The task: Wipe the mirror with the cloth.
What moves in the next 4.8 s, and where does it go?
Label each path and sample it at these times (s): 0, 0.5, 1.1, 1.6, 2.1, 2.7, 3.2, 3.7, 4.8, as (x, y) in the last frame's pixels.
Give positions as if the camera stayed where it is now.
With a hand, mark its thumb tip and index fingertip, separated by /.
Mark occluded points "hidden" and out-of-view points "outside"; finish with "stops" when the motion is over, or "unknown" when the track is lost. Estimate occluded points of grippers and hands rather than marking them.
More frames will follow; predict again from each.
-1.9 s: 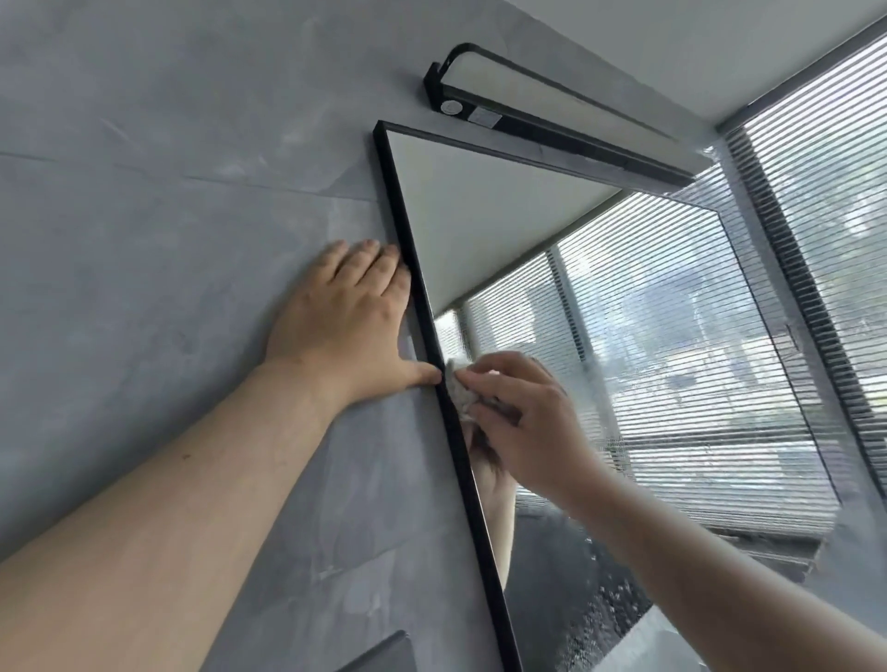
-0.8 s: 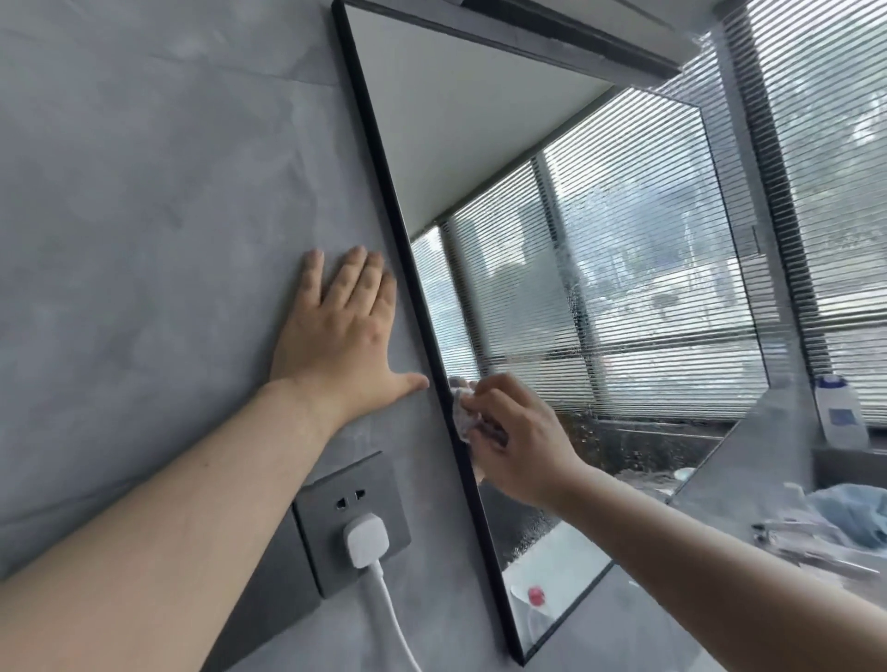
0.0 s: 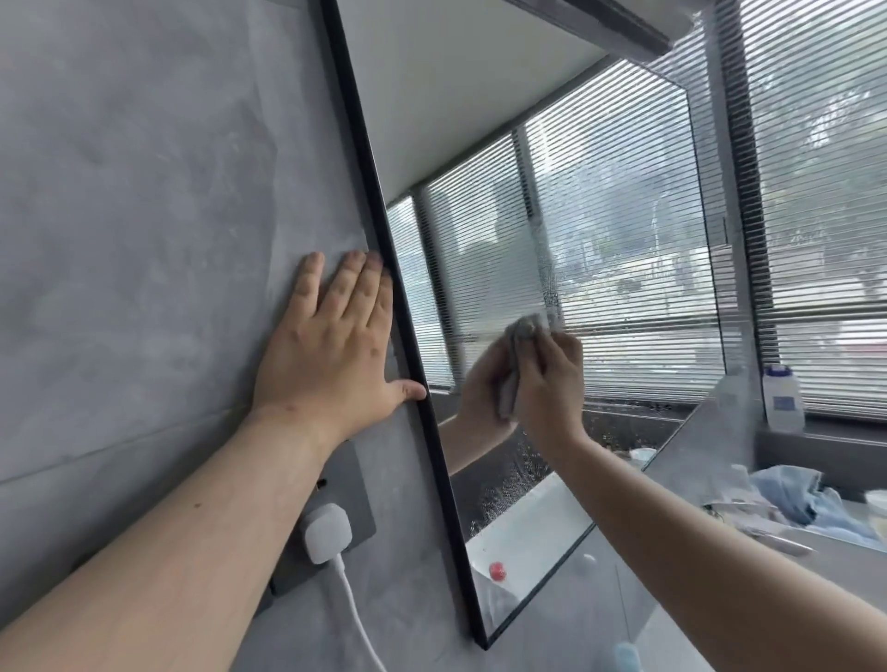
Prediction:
small gray dotted cleaning cloth: (516, 367) (511, 333) (470, 301) (565, 318) (494, 223) (510, 238) (481, 406) (445, 325) (457, 434)
right hand: (524, 333)/(519, 326) (521, 320)/(515, 298) (489, 315)/(470, 281) (575, 322)/(565, 308) (508, 230)/(500, 207) (519, 231)/(510, 212) (495, 422)/(490, 409) (456, 330)/(446, 298) (464, 436)/(457, 423)

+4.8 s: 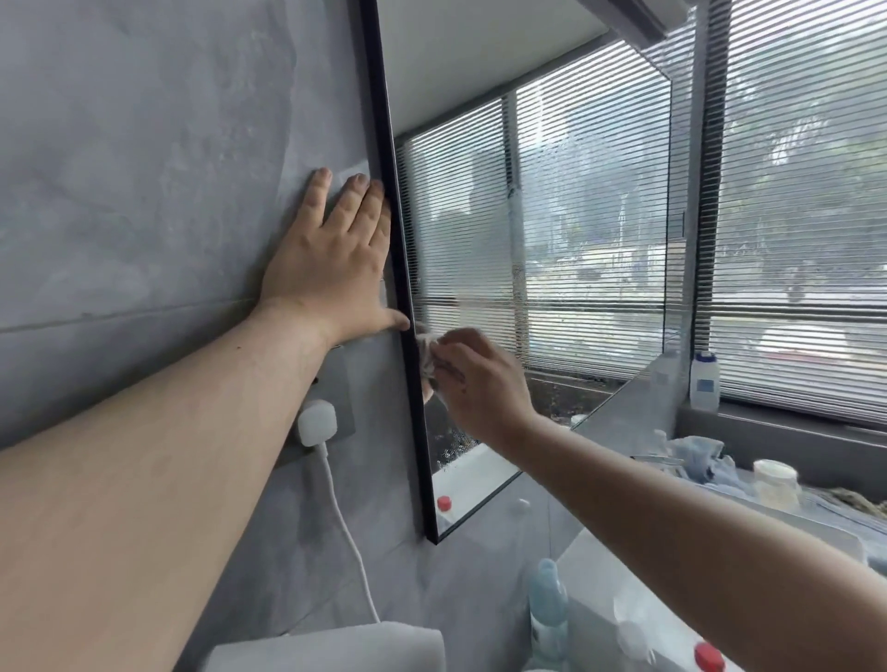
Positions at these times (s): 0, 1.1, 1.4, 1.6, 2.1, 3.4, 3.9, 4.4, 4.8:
small gray dotted cleaning cloth: (432, 360) (445, 481) (445, 475) (437, 392) (446, 491) (466, 460) (491, 342) (498, 420) (510, 446)
left hand: (421, 315)/(382, 189) (419, 316)/(384, 191) (415, 318)/(382, 197) (412, 315)/(381, 198) (408, 324)/(379, 216) (405, 344)/(383, 235) (403, 345)/(378, 242) stops
right hand: (438, 363)/(434, 350) (450, 489)/(453, 483) (450, 485)/(451, 475) (446, 389)/(440, 371) (450, 503)/(452, 487) (474, 470)/(468, 461) (495, 344)/(488, 324) (499, 421)/(502, 411) (510, 455)/(510, 445)

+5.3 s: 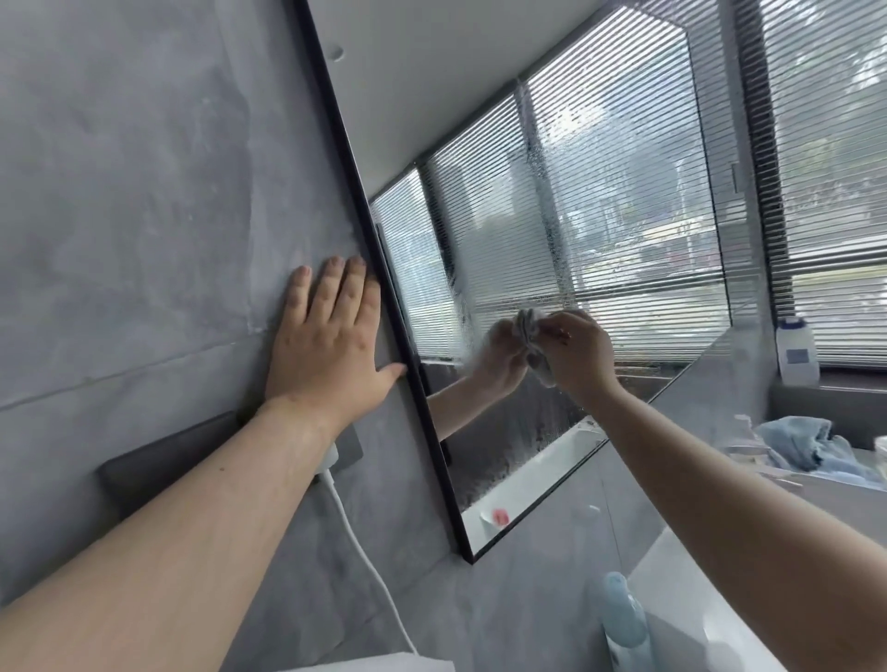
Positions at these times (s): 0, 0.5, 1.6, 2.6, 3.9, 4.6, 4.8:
small gray dotted cleaning cloth: (534, 344) (558, 463) (584, 421) (601, 413) (574, 422) (527, 415) (571, 398)
left hand: (401, 364)/(361, 275) (396, 368)/(357, 280) (393, 373)/(358, 287) (394, 376)/(359, 288) (420, 386)/(367, 276) (413, 377)/(371, 272) (412, 376)/(371, 273)
right hand: (537, 338)/(533, 332) (567, 432)/(567, 436) (601, 408)/(588, 400) (605, 401)/(600, 402) (577, 412)/(570, 412) (533, 411)/(535, 401) (583, 388)/(584, 382)

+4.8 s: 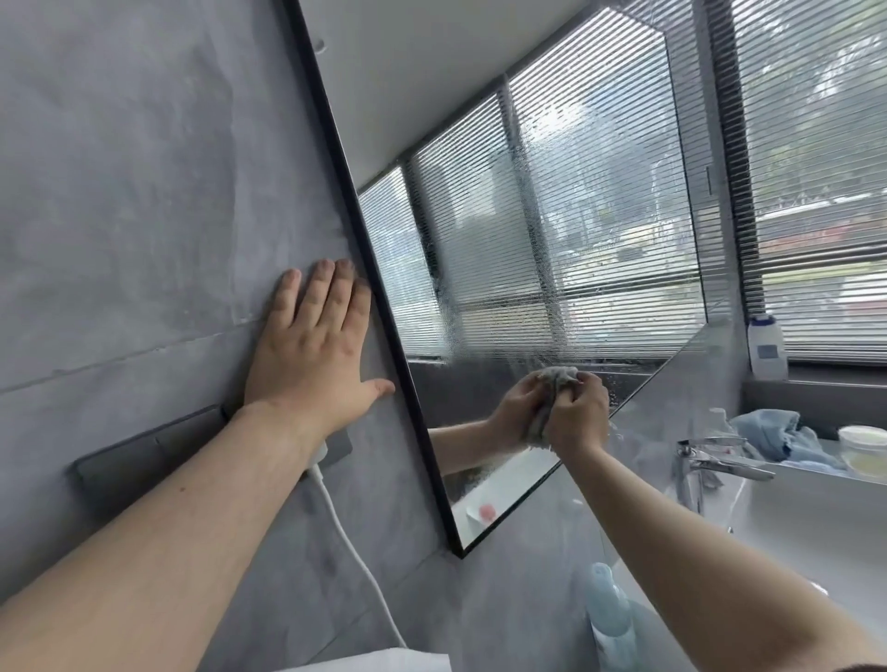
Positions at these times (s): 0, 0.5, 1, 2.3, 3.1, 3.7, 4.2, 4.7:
small gray dotted cleaning cloth: (557, 392) (449, 404) (550, 374) (379, 104) (435, 354) (461, 271) (463, 283) (493, 269)
left hand: (402, 370)/(359, 265) (400, 370)/(360, 264) (397, 374)/(357, 271) (349, 274)/(300, 175) (354, 275)/(307, 179) (485, 169)/(460, 233) (459, 227)/(442, 244) (445, 256)/(433, 216)
right hand: (569, 382)/(570, 376) (462, 416)/(458, 398) (567, 357)/(571, 357) (393, 98)/(386, 92) (452, 342)/(428, 336) (482, 200)/(443, 214) (468, 214)/(448, 214) (519, 175)/(501, 135)

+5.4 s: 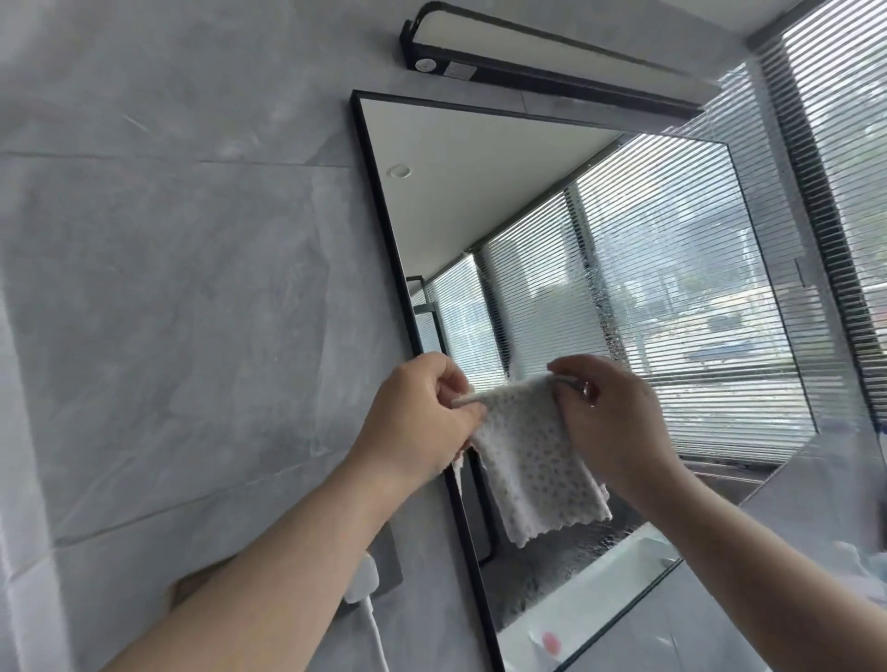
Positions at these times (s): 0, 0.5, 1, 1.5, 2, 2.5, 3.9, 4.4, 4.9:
small gray dotted cleaning cloth: (535, 454) (508, 425) (517, 370) (520, 391) (522, 359) (455, 232) (440, 264) (402, 154) (409, 127)
left hand: (478, 402)/(465, 394) (495, 415)/(477, 418) (385, 339)/(364, 293) (385, 335)/(363, 285) (393, 318)/(360, 243) (386, 323)/(353, 256) (373, 276)/(353, 220) (371, 273)/(345, 209) (393, 243)/(366, 159)
right hand: (562, 379)/(544, 361) (515, 437)/(514, 426) (512, 389)/(517, 352) (521, 411)/(507, 389) (503, 362)/(523, 329) (433, 243)/(437, 197) (422, 281)/(420, 233) (381, 161)/(385, 117) (386, 130)/(390, 88)

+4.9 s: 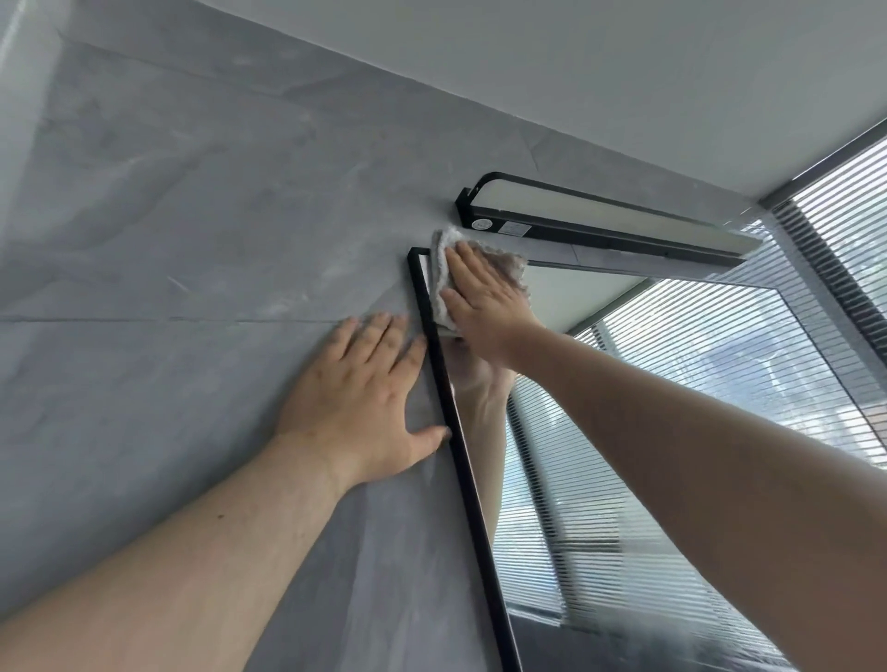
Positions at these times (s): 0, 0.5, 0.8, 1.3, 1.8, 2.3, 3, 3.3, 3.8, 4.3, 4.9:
small gray dotted cleaning cloth: (467, 281) (530, 304) (531, 496) (483, 344) (494, 401) (529, 547) (540, 602) (520, 544) outside outside outside
left hand: (453, 415)/(423, 315) (454, 420)/(426, 318) (456, 419)/(425, 318) (455, 423)/(423, 322) (457, 427)/(421, 323) (461, 462)/(426, 352) (475, 502)/(426, 379) (476, 512)/(431, 385) (489, 531)/(436, 400) (495, 562)/(439, 429) (509, 618)/(449, 463)
right hand: (443, 285)/(448, 245) (507, 308)/(511, 267) (520, 528)/(502, 452) (458, 356)/(461, 297) (466, 421)/(459, 353) (507, 584)/(486, 493) (519, 650)/(501, 542) (493, 582)/(486, 484) outside outside/(560, 596) outside

